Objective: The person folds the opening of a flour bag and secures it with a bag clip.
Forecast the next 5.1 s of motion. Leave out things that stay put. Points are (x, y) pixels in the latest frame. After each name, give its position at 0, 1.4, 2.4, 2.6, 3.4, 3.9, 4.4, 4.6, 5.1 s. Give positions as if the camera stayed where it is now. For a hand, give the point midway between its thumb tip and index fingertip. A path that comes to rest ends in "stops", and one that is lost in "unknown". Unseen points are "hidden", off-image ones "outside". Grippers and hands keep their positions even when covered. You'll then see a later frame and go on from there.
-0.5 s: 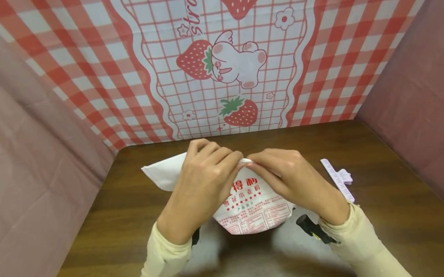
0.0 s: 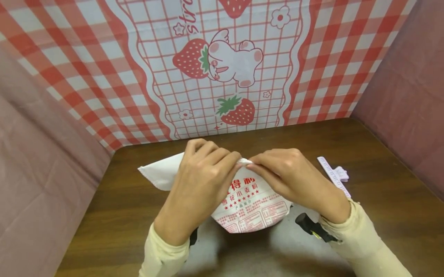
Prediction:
right hand: (250, 168) (265, 176) (273, 179) (276, 180) (281, 177) (289, 177) (296, 178) stops

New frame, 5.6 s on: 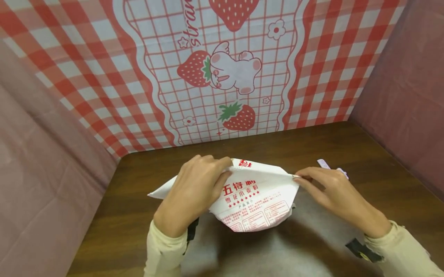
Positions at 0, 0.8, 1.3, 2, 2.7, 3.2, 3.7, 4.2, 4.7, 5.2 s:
purple bag clip: (337, 171) (337, 171) (337, 171) (337, 171) (337, 171) (337, 179) (336, 185) (345, 186) (343, 187) (341, 189)
right hand: (298, 181) (299, 180) (315, 169) (326, 171) (339, 173) (343, 176) (345, 182) (350, 179) (344, 177) (339, 184)

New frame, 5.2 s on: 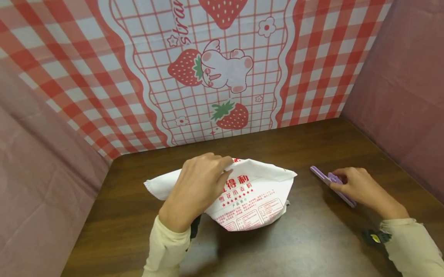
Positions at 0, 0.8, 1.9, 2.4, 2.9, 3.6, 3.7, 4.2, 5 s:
purple bag clip: (332, 183) (325, 179) (314, 161) (307, 146) (301, 142) (293, 144) (292, 145) (289, 152) (274, 157)
right hand: (332, 180) (326, 179) (320, 164) (313, 154) (306, 152) (300, 153) (299, 155) (299, 162) (283, 166)

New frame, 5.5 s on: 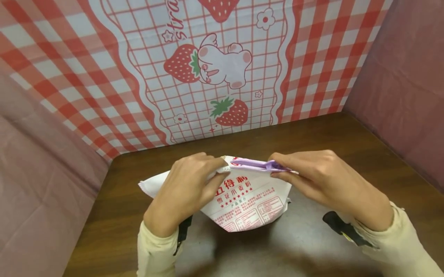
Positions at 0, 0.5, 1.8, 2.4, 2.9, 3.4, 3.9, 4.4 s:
left hand: (232, 173) (232, 174) (236, 170) (232, 172) (231, 169) (233, 168) (233, 165) (236, 159)
right hand: (277, 170) (273, 170) (279, 171) (279, 171) (276, 173) (271, 174) (269, 172) (266, 170)

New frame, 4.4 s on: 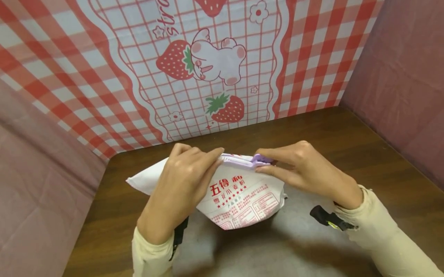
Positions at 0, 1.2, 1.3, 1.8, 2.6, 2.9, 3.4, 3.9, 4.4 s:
white flour bag with red print: (230, 192) (230, 193) (228, 192) (228, 192) (228, 192) (228, 192) (228, 192) (227, 191) (226, 182)
left hand: (228, 157) (223, 159) (230, 164) (243, 217) (221, 234) (212, 231) (223, 211) (228, 206) (228, 199)
right hand: (259, 167) (284, 141) (292, 135) (302, 164) (294, 187) (286, 191) (274, 195) (267, 201) (268, 196)

